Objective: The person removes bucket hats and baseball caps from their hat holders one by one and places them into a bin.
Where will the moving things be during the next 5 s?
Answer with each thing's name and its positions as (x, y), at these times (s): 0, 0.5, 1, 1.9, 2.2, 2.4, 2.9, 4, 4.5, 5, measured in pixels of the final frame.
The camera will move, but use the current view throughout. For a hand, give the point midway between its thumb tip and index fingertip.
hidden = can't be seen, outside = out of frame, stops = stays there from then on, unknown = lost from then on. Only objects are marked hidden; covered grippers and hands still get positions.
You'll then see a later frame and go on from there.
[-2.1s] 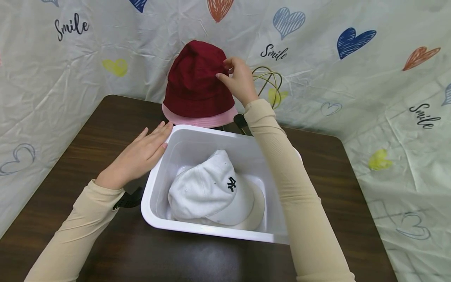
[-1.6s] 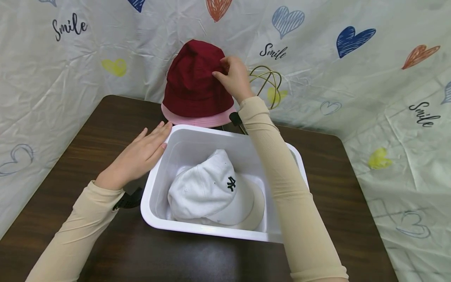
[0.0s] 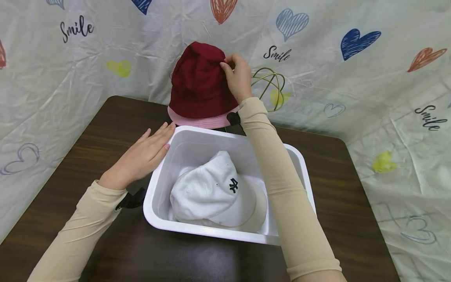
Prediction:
dark red bucket hat: (202, 81) (202, 78) (206, 74) (203, 85) (203, 86) (204, 86) (203, 86) (204, 86) (208, 83) (211, 85)
right hand: (228, 61) (228, 52) (234, 48) (222, 71) (221, 75) (223, 74) (218, 73) (218, 73) (226, 62) (233, 70)

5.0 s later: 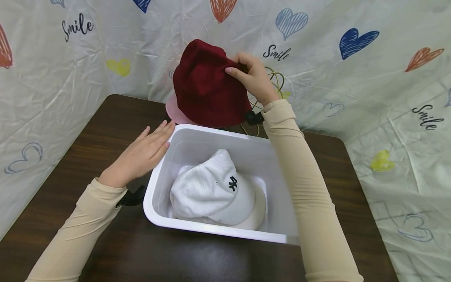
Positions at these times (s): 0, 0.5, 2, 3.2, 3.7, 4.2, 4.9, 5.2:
dark red bucket hat: (211, 85) (215, 89) (230, 98) (222, 117) (228, 124) (230, 133) (232, 160) (223, 167)
right hand: (232, 70) (242, 80) (255, 95) (254, 126) (260, 144) (257, 164) (253, 198) (253, 210)

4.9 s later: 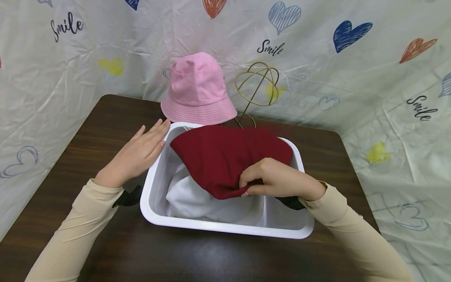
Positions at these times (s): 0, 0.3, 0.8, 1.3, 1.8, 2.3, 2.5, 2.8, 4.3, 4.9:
dark red bucket hat: (227, 157) (218, 164) (220, 177) (215, 183) stops
right hand: (249, 194) (249, 206) (221, 170) (199, 187) (193, 191) (194, 188) (196, 184) (199, 172) (218, 82) (213, 64)

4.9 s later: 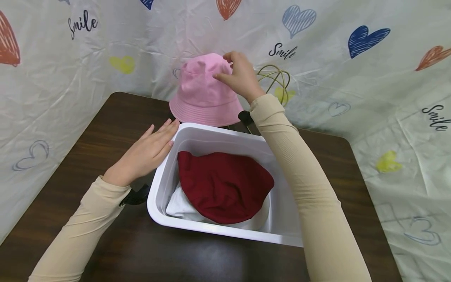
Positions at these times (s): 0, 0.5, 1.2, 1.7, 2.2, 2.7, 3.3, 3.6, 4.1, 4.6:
pink bucket hat: (206, 91) (206, 91) (206, 91) (202, 89) (200, 87) (201, 89) (202, 74) (206, 78) (209, 83) (212, 83)
right hand: (225, 66) (220, 62) (216, 64) (217, 61) (217, 60) (221, 58) (230, 41) (231, 41) (221, 56) (230, 52)

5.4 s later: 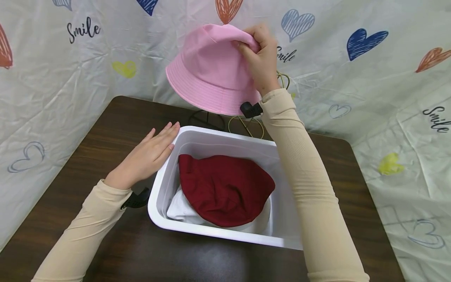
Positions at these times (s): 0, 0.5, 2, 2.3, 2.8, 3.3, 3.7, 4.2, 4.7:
pink bucket hat: (214, 70) (223, 90) (236, 100) (232, 104) (230, 140) (231, 163) (231, 177) (230, 182) (230, 186)
right hand: (240, 40) (248, 75) (267, 92) (265, 117) (268, 161) (256, 202) (250, 221) (225, 186) (202, 190)

